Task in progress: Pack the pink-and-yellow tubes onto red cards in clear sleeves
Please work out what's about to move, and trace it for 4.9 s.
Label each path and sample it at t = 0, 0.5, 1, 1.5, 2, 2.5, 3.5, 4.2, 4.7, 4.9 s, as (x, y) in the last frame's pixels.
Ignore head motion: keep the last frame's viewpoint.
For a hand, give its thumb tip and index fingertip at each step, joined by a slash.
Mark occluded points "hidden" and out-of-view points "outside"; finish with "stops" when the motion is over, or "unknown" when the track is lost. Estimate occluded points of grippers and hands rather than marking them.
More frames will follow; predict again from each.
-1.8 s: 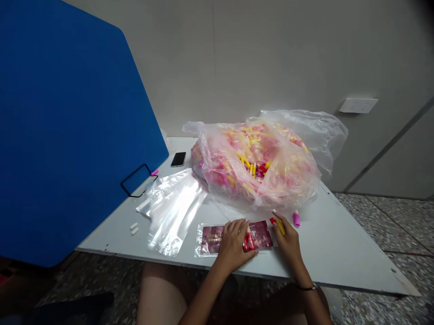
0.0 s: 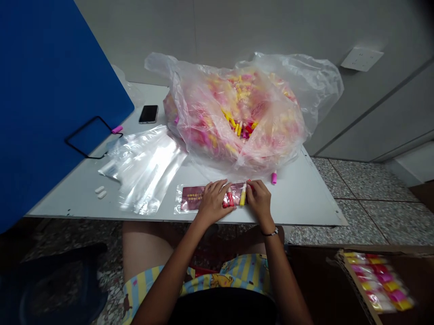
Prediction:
red card in clear sleeve: (214, 197) (216, 196) (213, 195) (212, 197) (216, 198) (214, 198) (214, 198) (214, 199) (216, 207) (217, 208)
yellow tube with white cap: (243, 195) (239, 195) (234, 194) (235, 197) (236, 197) (236, 199) (236, 200) (236, 198) (237, 202) (236, 202)
red tube with white cap: (249, 184) (249, 183) (249, 183) (249, 183) (259, 188) (242, 196) (242, 198) stops
left hand: (235, 207)/(233, 185) (236, 207)/(233, 185) (236, 206)/(233, 185) (240, 203)/(235, 184) (243, 209)/(237, 183) (242, 210)/(238, 183) (242, 209)/(238, 183) (241, 206)/(237, 182) (227, 192)/(229, 185) (234, 189)/(233, 184)
right hand: (250, 186)/(245, 184) (242, 192)/(244, 176) (241, 200)/(248, 180) (247, 199)/(245, 189) (267, 188)/(267, 187) (245, 188)/(244, 184) (245, 185)/(243, 188) (240, 191)/(241, 185) (246, 195)/(246, 196) (247, 197)/(245, 200)

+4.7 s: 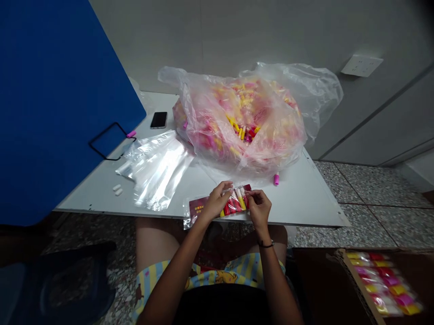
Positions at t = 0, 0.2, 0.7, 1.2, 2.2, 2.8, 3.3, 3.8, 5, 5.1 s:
red card in clear sleeve: (221, 204) (222, 204) (243, 215) (242, 218) (241, 217) (240, 218) (241, 216) (244, 214) stops
yellow tube with white cap: (241, 200) (240, 200) (245, 206) (245, 214) (241, 217) (241, 220) (241, 219) (244, 216) stops
red tube with white cap: (245, 198) (245, 197) (252, 203) (247, 209) (243, 213) (242, 217) (243, 214) (246, 211) stops
left hand: (232, 190)/(234, 184) (238, 187)/(237, 183) (240, 195)/(235, 201) (242, 201)/(239, 206) (240, 204)/(234, 211) (238, 204)/(236, 210) (237, 204)/(232, 213) (240, 202)/(238, 209) (236, 202)/(230, 212) (236, 201)/(231, 211)
right hand: (249, 194)/(249, 195) (250, 195)/(248, 198) (254, 198)/(259, 189) (256, 203)/(260, 220) (248, 208)/(247, 219) (248, 209)/(251, 224) (249, 206)/(255, 223) (255, 205)/(260, 221) stops

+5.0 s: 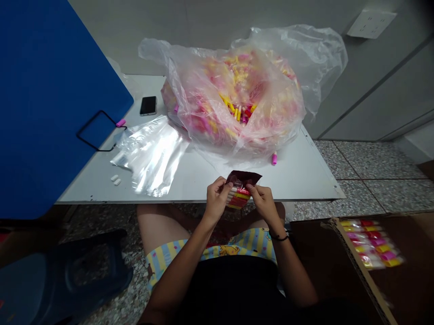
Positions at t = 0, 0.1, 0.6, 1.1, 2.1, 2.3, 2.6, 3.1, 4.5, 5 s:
red card in clear sleeve: (239, 192) (239, 192) (247, 183) (241, 186) (238, 185) (238, 186) (238, 186) (236, 186) (209, 180) (211, 177)
yellow tube with white cap: (240, 195) (240, 195) (249, 183) (248, 186) (246, 186) (247, 185) (246, 185) (242, 186) (211, 188) (213, 183)
red tube with white cap: (241, 190) (241, 190) (252, 179) (252, 183) (251, 186) (251, 185) (250, 185) (246, 186) hidden hidden
left hand: (233, 183)/(228, 193) (233, 182)/(228, 192) (240, 188)/(229, 169) (243, 199)/(241, 182) (220, 183)/(218, 173) (220, 184)/(219, 173) (222, 184)/(220, 173) (230, 189)/(225, 174) (226, 199)/(233, 190) (229, 196)/(234, 187)
right hand: (248, 185)/(256, 199) (249, 184)/(256, 198) (261, 178)/(257, 187) (272, 180)/(274, 168) (259, 178)/(263, 184) (262, 173)/(264, 181) (262, 174)/(264, 179) (253, 185)/(252, 179) (247, 193)/(224, 187) (238, 189)/(227, 185)

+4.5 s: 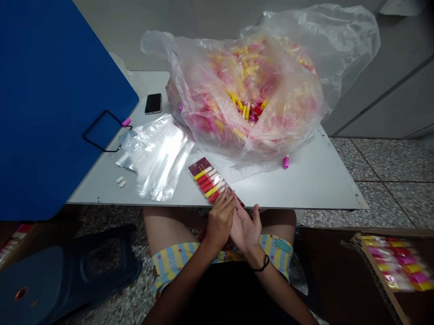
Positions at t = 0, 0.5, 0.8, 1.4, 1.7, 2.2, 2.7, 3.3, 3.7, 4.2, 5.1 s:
red card in clear sleeve: (215, 185) (216, 182) (216, 181) (216, 180) (216, 180) (217, 181) (215, 174) (226, 187) (233, 197) (233, 223) (237, 222)
yellow tube with white cap: (216, 194) (219, 189) (215, 185) (216, 184) (217, 181) (217, 184) (216, 181) (228, 190) (235, 202) (237, 221) hidden
red tube with white cap: hidden hidden hidden hidden hidden hidden hidden (232, 192) (241, 200) (242, 217) (238, 218)
left hand: (233, 206)/(240, 197) (235, 203)/(242, 193) (233, 200)/(240, 192) (233, 201)/(238, 192) (222, 203)/(227, 188) (224, 205)/(228, 191) (222, 201)/(227, 188) (225, 200)/(227, 188) (242, 213)/(245, 180) (245, 216)/(243, 200) (235, 213)/(235, 215)
right hand: (256, 201)/(231, 193) (246, 197)/(234, 192) (249, 195)/(231, 193) (252, 194)/(231, 191) (247, 197)/(228, 192) (246, 199)/(228, 193) (247, 195)/(227, 190) (247, 200)/(244, 199) (260, 200)/(255, 204) (246, 215)/(239, 218) (245, 215)/(240, 221)

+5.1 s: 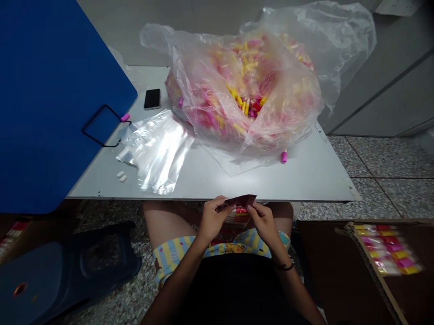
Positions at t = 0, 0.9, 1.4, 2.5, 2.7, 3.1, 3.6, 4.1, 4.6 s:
red card in clear sleeve: (237, 213) (238, 212) (245, 206) (236, 211) (240, 213) (241, 212) (241, 208) (255, 191) (270, 172)
left hand: (236, 204)/(236, 207) (235, 200)/(235, 205) (238, 202)/(230, 216) (234, 205)/(234, 209) (236, 204)/(235, 209) (237, 205)/(233, 214) (237, 206)/(236, 203) (213, 203)/(214, 198) (219, 213)/(223, 210)
right hand: (246, 206)/(241, 212) (248, 202)/(256, 217) (253, 204)/(261, 216) (244, 204)/(252, 218) (246, 204)/(256, 218) (243, 207)/(242, 211) (241, 205)/(241, 210) unknown

